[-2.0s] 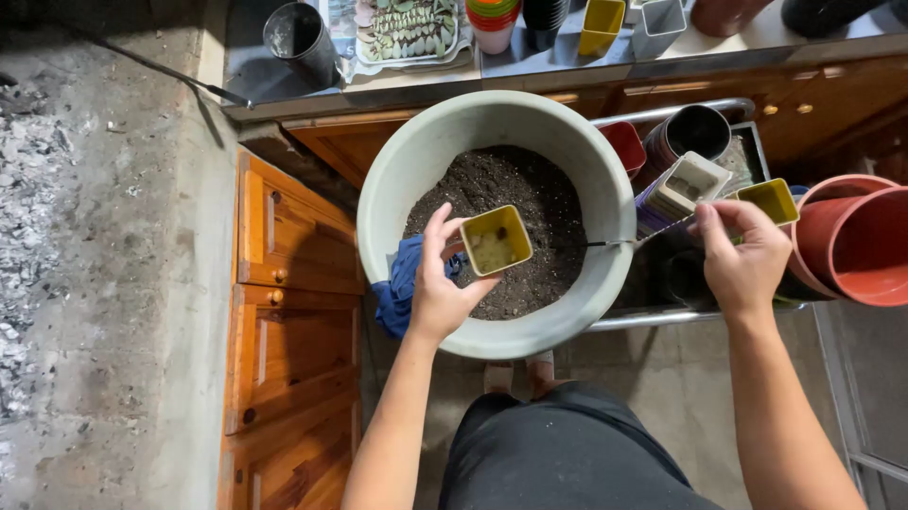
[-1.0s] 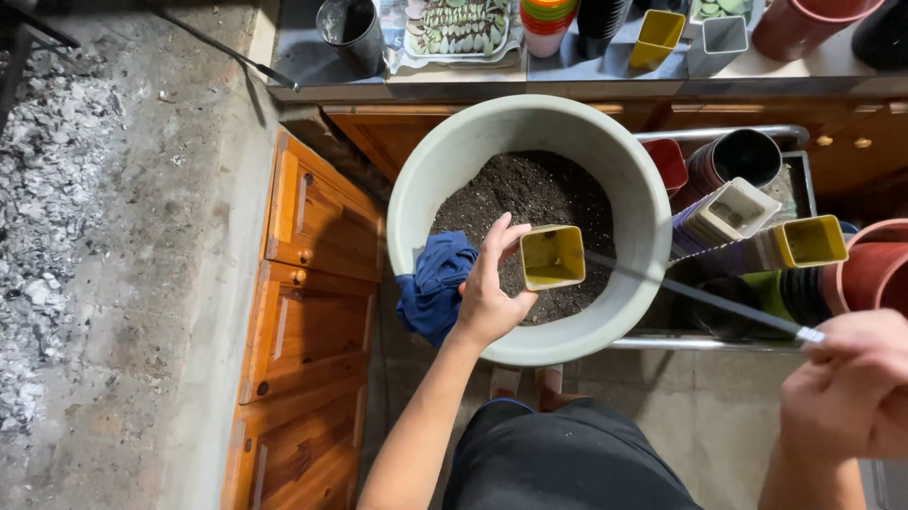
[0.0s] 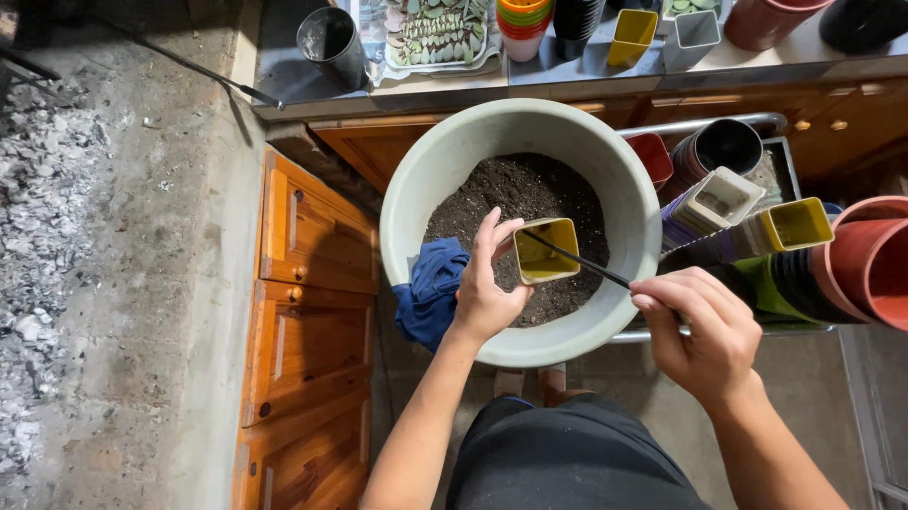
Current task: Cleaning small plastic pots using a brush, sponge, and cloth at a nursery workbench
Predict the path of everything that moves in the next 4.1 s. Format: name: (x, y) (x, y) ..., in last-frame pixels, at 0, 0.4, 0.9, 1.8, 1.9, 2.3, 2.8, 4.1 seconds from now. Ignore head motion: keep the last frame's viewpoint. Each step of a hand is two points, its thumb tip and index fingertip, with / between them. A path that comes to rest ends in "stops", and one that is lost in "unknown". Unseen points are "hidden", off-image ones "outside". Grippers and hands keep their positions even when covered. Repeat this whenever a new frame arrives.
small yellow square plastic pot: (545, 251) (548, 246) (554, 246) outside (795, 509) (700, 469) (702, 447) (705, 459)
thin black paintbrush: (593, 268) (600, 267) (595, 265) outside outside (700, 508) (701, 477) (710, 484)
left hand: (532, 278)/(497, 213) (534, 272)/(498, 210) (535, 273)/(496, 205) (750, 487)/(803, 435) (733, 488)/(782, 446) (666, 458)/(698, 434) (680, 439)/(710, 422) (619, 458)/(612, 456)
right hand: (644, 292)/(638, 290) (652, 292)/(647, 290) (633, 285)/(623, 284) outside outside outside (698, 490)/(702, 486) (711, 494)/(713, 491)

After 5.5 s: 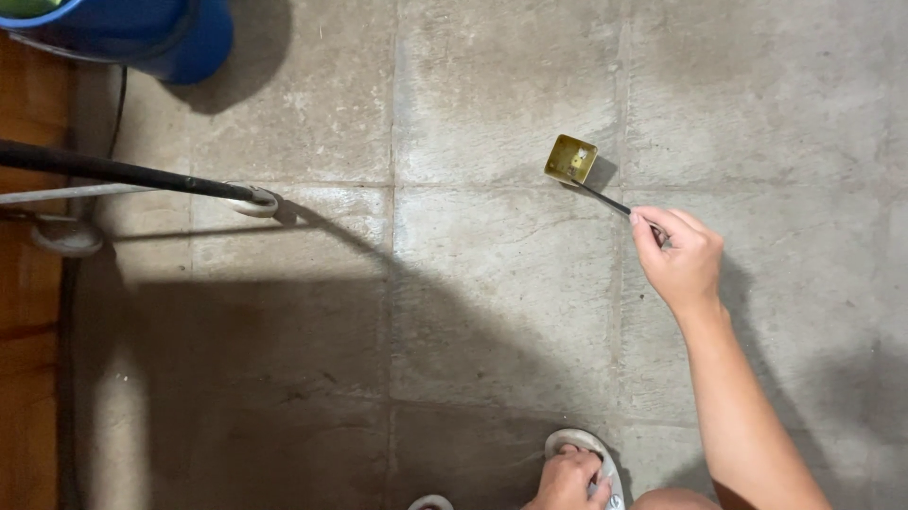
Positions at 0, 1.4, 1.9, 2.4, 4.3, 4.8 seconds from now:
small yellow square plastic pot: (570, 159) (558, 181) (642, 132) (642, 138) (654, 148) (696, 139)
thin black paintbrush: (619, 207) (671, 195) hidden hidden (682, 96) (779, 88)
left hand: (609, 486)/(590, 482) (610, 473)/(599, 461) unknown
right hand: (641, 216)/(634, 217) (533, 154)/(592, 169) (626, 147)/(664, 131) (788, 296)/(784, 299) (638, 161)/(681, 154) (682, 152)/(733, 145)

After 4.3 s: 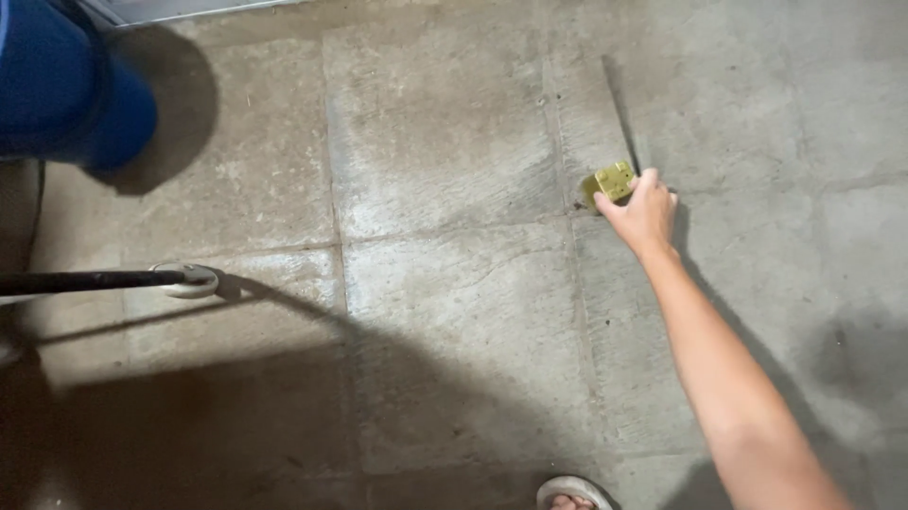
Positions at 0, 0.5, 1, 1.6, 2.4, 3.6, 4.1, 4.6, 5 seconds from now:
small yellow square plastic pot: (607, 184) (647, 174) (600, 274) (625, 303) (644, 271) (510, 322) (510, 322) (507, 316) (499, 277)
thin black paintbrush: (624, 130) (717, 115) (684, 204) (756, 224) (706, 218) (669, 270) (608, 344) (530, 352) (600, 286)
right hand: (594, 197)/(635, 186) (635, 185)/(683, 173) (624, 246)/(648, 264) (690, 285)/(721, 282) (666, 248)/(649, 260) (678, 312)/(673, 295) (637, 340)/(627, 364) (538, 361)/(532, 357) (607, 304)/(603, 298)

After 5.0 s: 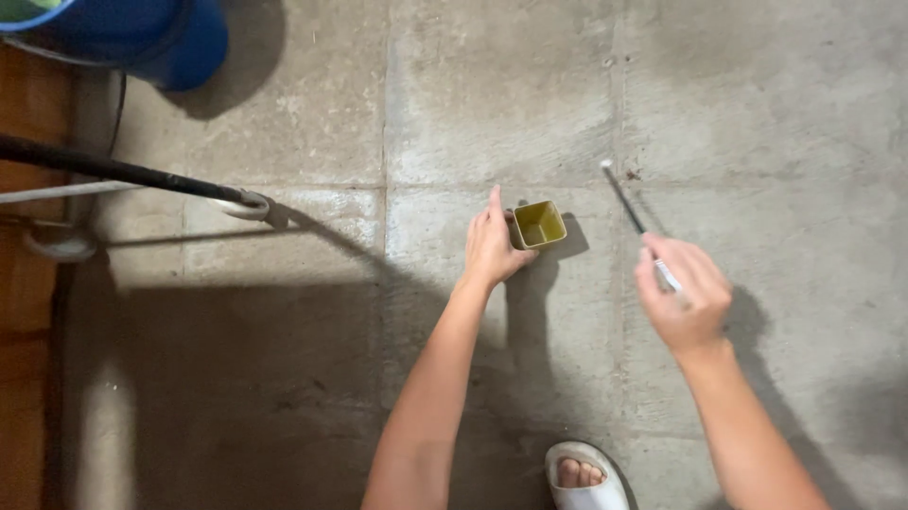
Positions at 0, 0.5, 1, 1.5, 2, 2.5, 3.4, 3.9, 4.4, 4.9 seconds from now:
small yellow square plastic pot: (538, 224) (523, 222) (523, 222) (523, 222) (535, 234) (552, 236) (544, 235) (513, 253) (496, 293) (505, 313)
thin black paintbrush: (640, 229) (702, 193) (766, 216) (742, 243) (637, 276) (596, 268) (591, 271) (628, 253) (599, 273) (717, 312)
left hand: (535, 257)/(493, 188) (532, 265)/(465, 215) (557, 372)/(507, 339) (529, 256)/(476, 199) (523, 258)/(503, 205) (537, 259)/(520, 204) (536, 263)/(503, 205) (517, 280)/(459, 225) (501, 322)/(442, 275) (514, 345)/(447, 303)
right hand: (644, 249)/(642, 241) (718, 200)/(718, 196) (770, 232)/(780, 223) (770, 248)/(776, 251) (657, 283)/(650, 286) (601, 278)/(594, 275) (596, 289)/(587, 282) (666, 282)/(655, 261) (605, 282)/(624, 286) (654, 295)/(656, 300)

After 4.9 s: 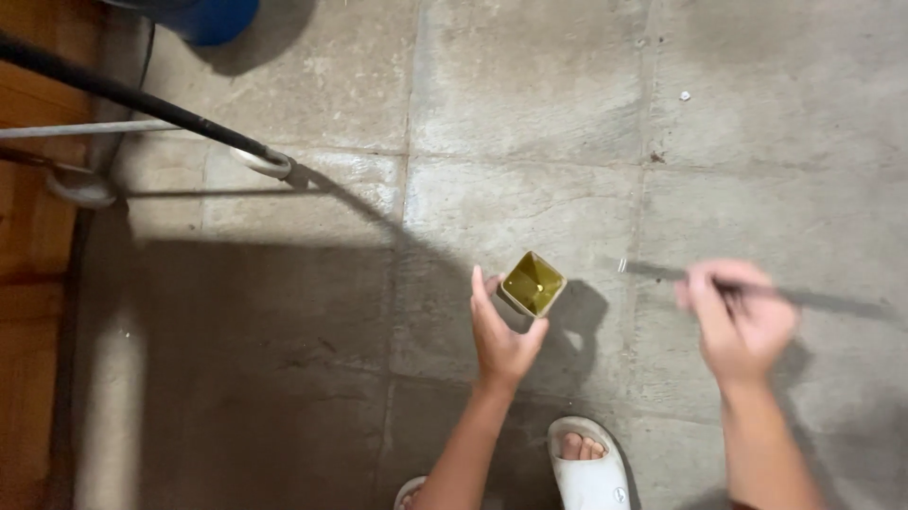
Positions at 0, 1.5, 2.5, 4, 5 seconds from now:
small yellow square plastic pot: (532, 285) (546, 262) hidden hidden hidden
thin black paintbrush: (752, 289) outside hidden hidden hidden
left hand: (537, 318)/(476, 270) (569, 334)/(420, 294) unknown
right hand: (687, 272)/(689, 276) (686, 391)/(649, 368) unknown

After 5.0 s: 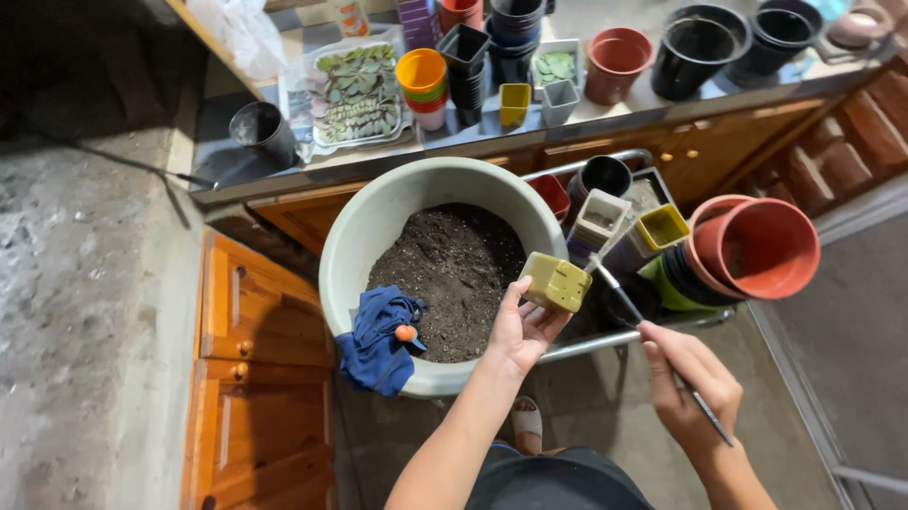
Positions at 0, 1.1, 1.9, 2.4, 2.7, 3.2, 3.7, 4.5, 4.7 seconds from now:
small yellow square plastic pot: (555, 282) (339, 325) (283, 346) (314, 337) (310, 326) (335, 322) (326, 307) (343, 295) (345, 288)
thin black paintbrush: (657, 344) (525, 244) stops
blue cloth: (377, 339) (377, 339) (365, 335) (335, 321) (325, 334) (310, 297) (339, 312) (352, 299) (350, 276)
left hand: (527, 280)/(545, 290) (343, 332)/(313, 325) (287, 354)/(264, 354) (318, 344)/(295, 346) (322, 332)/(297, 324) (343, 331)/(322, 300) (341, 325)/(291, 293) (358, 313)/(312, 286) (367, 315)/(310, 283)
right hand: (651, 344)/(643, 331) (521, 249)/(518, 259) (378, 379)/(418, 375) (388, 341)/(375, 303) (382, 335)/(348, 312) (341, 307)/(326, 291) (345, 358)/(341, 278) (347, 335)/(368, 266) (337, 314)/(355, 267)

